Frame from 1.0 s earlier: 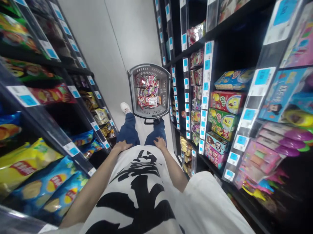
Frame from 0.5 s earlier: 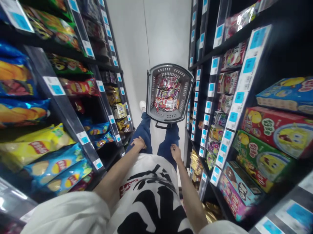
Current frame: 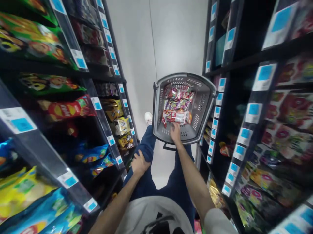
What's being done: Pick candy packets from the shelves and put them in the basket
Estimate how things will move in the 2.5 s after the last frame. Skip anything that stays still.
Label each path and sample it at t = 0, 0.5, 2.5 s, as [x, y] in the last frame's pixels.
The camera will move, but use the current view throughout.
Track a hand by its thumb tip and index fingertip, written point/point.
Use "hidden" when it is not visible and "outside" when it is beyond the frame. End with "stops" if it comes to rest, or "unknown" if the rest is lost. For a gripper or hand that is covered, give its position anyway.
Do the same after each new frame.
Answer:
purple and white candy packet: [172, 105] [173, 105] outside
left hand: [149, 163]/[139, 151] [145, 155]/[138, 145] outside/[161, 233]
right hand: [172, 128]/[172, 123] [166, 110]/[167, 104] outside

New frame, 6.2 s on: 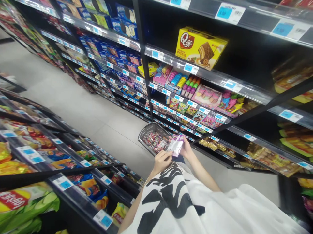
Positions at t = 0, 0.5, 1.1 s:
left hand: [171, 154]/[173, 152] [165, 148]/[164, 150] [168, 151]/[167, 151]
right hand: [182, 134]/[173, 137] [175, 138]/[176, 138] [179, 146]/[178, 143]

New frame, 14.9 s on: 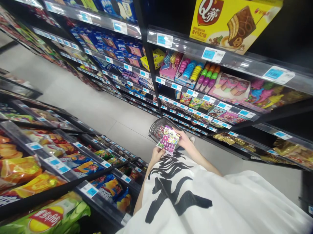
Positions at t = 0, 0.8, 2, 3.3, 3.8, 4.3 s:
left hand: [165, 149]/[164, 152] [165, 148]/[165, 145] [169, 152]/[174, 150] [169, 155]/[175, 153] stops
right hand: [172, 129]/[171, 129] [173, 127]/[171, 128] [179, 130]/[177, 131] unknown

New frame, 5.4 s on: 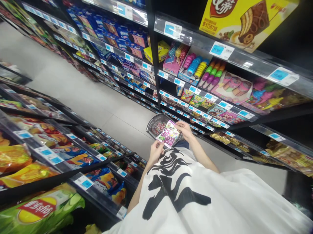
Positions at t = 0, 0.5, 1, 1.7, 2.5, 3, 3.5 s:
left hand: [165, 142]/[163, 143] [165, 142]/[162, 144] [164, 142]/[162, 145] [161, 142]/[156, 136] [159, 141]/[158, 143] [166, 144]/[166, 142] [166, 144]/[166, 142]
right hand: [174, 126]/[175, 125] [174, 126]/[176, 124] [174, 126]/[176, 124] [172, 128]/[174, 126] [173, 127]/[173, 132] [172, 126]/[175, 130] [173, 126]/[175, 130]

